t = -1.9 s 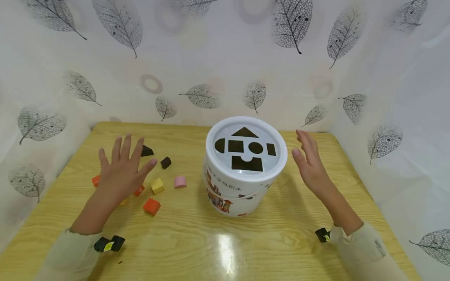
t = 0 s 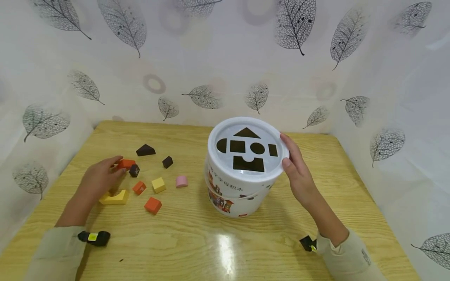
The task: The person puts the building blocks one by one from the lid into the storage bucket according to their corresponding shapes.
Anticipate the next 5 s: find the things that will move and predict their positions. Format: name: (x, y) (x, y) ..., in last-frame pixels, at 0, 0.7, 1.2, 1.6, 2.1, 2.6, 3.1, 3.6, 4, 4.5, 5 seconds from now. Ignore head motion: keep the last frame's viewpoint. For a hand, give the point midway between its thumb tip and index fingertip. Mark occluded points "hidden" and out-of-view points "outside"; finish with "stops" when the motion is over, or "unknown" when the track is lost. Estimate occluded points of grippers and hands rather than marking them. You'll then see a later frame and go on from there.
orange triangular block: (126, 164) (125, 164) (124, 159) (131, 156) (139, 155) (151, 155) (160, 150) (173, 141) (188, 133) (214, 125) (235, 119)
left hand: (125, 164) (122, 164) (122, 158) (129, 155) (138, 156) (151, 156) (160, 151) (172, 142) (186, 134) (212, 125) (233, 120)

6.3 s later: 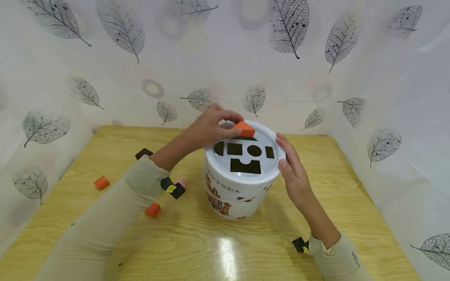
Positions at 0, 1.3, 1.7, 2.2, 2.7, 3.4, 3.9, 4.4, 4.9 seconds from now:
orange triangular block: (243, 130) (247, 133) (242, 168) hidden hidden hidden hidden hidden hidden
left hand: (242, 127) (246, 132) (244, 128) (216, 123) (184, 134) (166, 154) (164, 159) (166, 163) (169, 164)

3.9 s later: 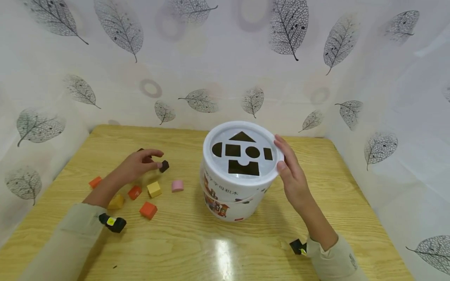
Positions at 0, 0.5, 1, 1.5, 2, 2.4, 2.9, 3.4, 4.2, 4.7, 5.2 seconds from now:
small dark brown rectangular block: (164, 166) (164, 165) (165, 165) (166, 165) (164, 156) (167, 153) (175, 152) (194, 143) (257, 144) (269, 147) (272, 148)
left hand: (162, 160) (164, 163) (166, 164) (167, 163) (164, 155) (169, 153) (179, 153) (197, 144) (260, 147) (272, 149) (276, 149)

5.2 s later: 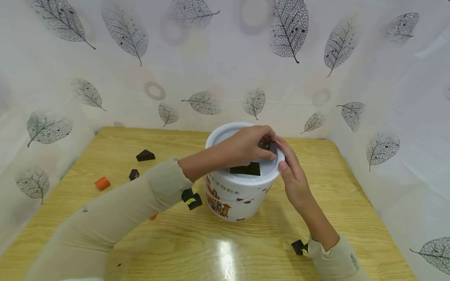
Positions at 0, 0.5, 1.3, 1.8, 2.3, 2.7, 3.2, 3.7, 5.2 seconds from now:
small orange rectangular block: (138, 192) (138, 192) (138, 192) (138, 192) (138, 192) (138, 192) (138, 192) (138, 193) (138, 175)
left hand: (276, 150) (276, 151) (240, 137) (192, 145) (160, 162) (143, 175) (137, 186) (142, 191) (139, 174)

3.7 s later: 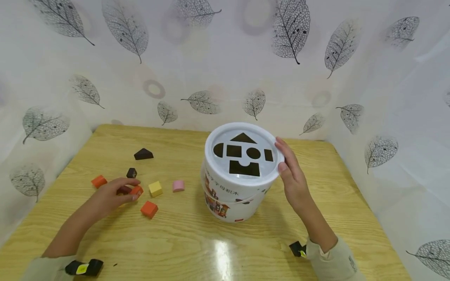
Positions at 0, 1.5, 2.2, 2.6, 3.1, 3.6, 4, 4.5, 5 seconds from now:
small orange rectangular block: (136, 192) (137, 174) (164, 156) (187, 144) (226, 143) (255, 143) (268, 144) (271, 147) hidden
left hand: (140, 190) (137, 173) (166, 156) (190, 145) (230, 144) (259, 145) (271, 145) (274, 149) (274, 148)

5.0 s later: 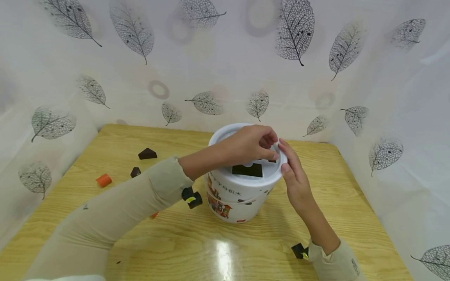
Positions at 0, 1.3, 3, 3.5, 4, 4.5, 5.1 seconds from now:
small dark brown block with white marking: (135, 173) (135, 173) (135, 173) (135, 172) (135, 172) (143, 164) (158, 158)
left hand: (278, 149) (207, 135) (137, 168) (138, 171) (137, 170) (144, 164) (161, 159)

